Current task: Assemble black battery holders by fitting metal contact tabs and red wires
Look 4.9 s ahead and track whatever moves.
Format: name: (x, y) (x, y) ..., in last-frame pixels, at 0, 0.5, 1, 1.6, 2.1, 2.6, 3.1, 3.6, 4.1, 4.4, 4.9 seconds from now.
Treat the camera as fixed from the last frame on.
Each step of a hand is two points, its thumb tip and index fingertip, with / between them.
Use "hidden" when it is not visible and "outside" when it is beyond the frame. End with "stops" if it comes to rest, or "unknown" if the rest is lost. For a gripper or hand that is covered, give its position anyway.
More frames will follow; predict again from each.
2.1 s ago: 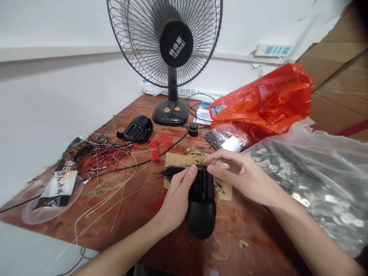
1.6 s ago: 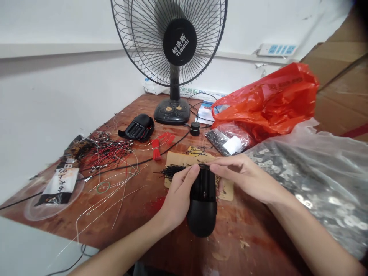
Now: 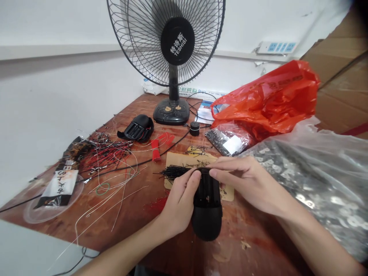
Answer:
left hand: (201, 171)/(215, 167) (202, 172)/(215, 169) (203, 173)/(215, 171) (192, 170)/(206, 166) (198, 169)/(211, 165) (196, 172)/(210, 168) (200, 171)/(212, 169) (199, 171)/(211, 168) (198, 171)/(211, 167) stops
right hand: (212, 176)/(204, 179) (213, 174)/(212, 185) (212, 172)/(206, 179) (213, 173)/(198, 170) (210, 176)/(196, 166) (211, 175)/(196, 167) (211, 175)/(199, 177) (210, 173)/(196, 173) (209, 175)/(193, 167) stops

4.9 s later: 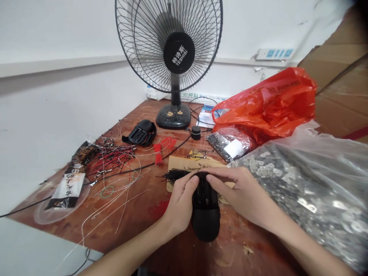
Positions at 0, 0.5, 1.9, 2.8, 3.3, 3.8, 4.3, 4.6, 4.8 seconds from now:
black plastic battery holder with wires: (205, 206) (206, 204) (211, 169) (193, 169) (198, 172) (206, 174) (143, 124) (208, 147) (232, 154)
left hand: (199, 175)/(211, 168) (202, 177)/(213, 171) (214, 180)/(208, 164) (183, 159)/(187, 143) (195, 170)/(193, 155) (205, 174)/(202, 165) (155, 128)/(149, 125) (212, 152)/(206, 144) (232, 158)/(228, 141)
right hand: (210, 179)/(194, 170) (207, 180)/(195, 175) (221, 147)/(219, 154) (222, 179)/(211, 180) (214, 189)/(212, 174) (227, 175)/(224, 158) (347, 119)/(336, 122) (280, 152)/(266, 131) (268, 158)/(250, 141)

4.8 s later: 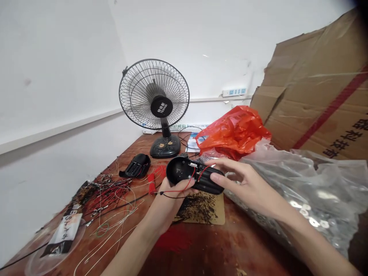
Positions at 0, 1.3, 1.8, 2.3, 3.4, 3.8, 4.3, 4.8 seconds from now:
black plastic battery holder with wires: (195, 176) (196, 184) (206, 180) (209, 197) (199, 185) (198, 187) stops
left hand: (195, 178)/(194, 166) (196, 199)/(190, 183) (201, 203)/(193, 167) (196, 185)/(208, 181) (196, 190)/(196, 180) (194, 188)/(196, 176) (191, 188)/(196, 174) (191, 186)/(197, 176)
right hand: (213, 175)/(206, 165) (200, 180)/(198, 178) (212, 172)/(207, 169) (213, 180)/(208, 180) (203, 189)/(190, 165) (201, 188)/(190, 166) (201, 186)/(190, 168) (202, 192)/(189, 169)

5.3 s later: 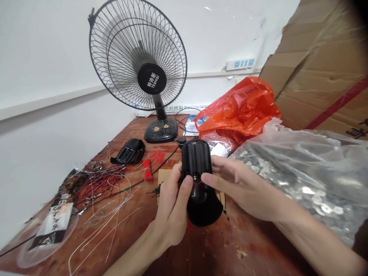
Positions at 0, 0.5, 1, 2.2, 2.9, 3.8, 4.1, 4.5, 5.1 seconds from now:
black plastic battery holder with wires: (200, 182) (201, 183) (200, 184) (194, 192) (198, 194) (198, 202) (192, 195) (190, 193) (188, 196)
left hand: (191, 177)/(197, 165) (191, 180)/(198, 167) (190, 178)/(199, 167) (196, 173)/(200, 163) (194, 178)/(200, 165) (189, 177)/(196, 164) (184, 167)/(189, 157) (182, 170)/(190, 162) (183, 166)/(188, 163)
right hand: (204, 179)/(188, 158) (205, 182)/(188, 161) (209, 184)/(191, 160) (204, 174)/(206, 186) (206, 179)/(209, 192) (201, 177)/(200, 181) (198, 181)/(189, 169) (194, 185)/(184, 165) (198, 178)/(184, 163)

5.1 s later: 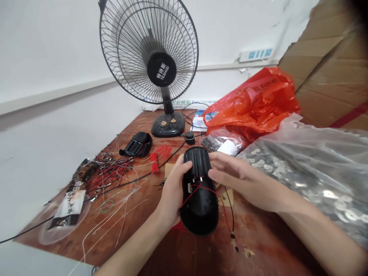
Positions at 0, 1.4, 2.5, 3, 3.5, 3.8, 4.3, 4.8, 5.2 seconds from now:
black plastic battery holder with wires: (198, 190) (202, 188) (204, 192) (204, 195) (207, 193) (208, 192) (203, 194) (202, 185) (201, 182)
left hand: (193, 160)/(198, 157) (204, 172)/(195, 151) (204, 190)/(191, 158) (205, 188)/(199, 158) (208, 188)/(201, 157) (209, 188)/(202, 157) (204, 181)/(202, 158) (201, 183)/(192, 155) (202, 190)/(194, 160)
right hand: (210, 173)/(195, 157) (211, 176)/(212, 154) (214, 192)/(201, 155) (217, 187)/(204, 148) (217, 188)/(203, 152) (219, 186)/(203, 150) (218, 186)/(204, 148) (213, 182)/(193, 165) (210, 182)/(194, 155)

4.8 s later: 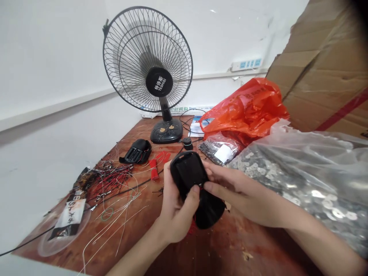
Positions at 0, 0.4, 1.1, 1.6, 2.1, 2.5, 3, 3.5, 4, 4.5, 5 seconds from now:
left hand: (197, 188)/(188, 161) (198, 194)/(190, 166) (199, 191)/(191, 169) (198, 189)/(189, 166) (197, 189)/(188, 164) (195, 189)/(181, 164) (197, 179)/(192, 163) (199, 169)/(200, 161) (200, 173)/(199, 164) (192, 191)/(196, 162) (193, 191)/(197, 160)
right hand: (207, 186)/(189, 171) (205, 186)/(190, 161) (205, 186)/(193, 164) (205, 185)/(192, 164) (205, 184)/(193, 164) (204, 183)/(190, 161) (204, 182)/(192, 159) (207, 174)/(196, 162) (206, 182)/(195, 168) (206, 184)/(195, 164) (203, 186)/(207, 160)

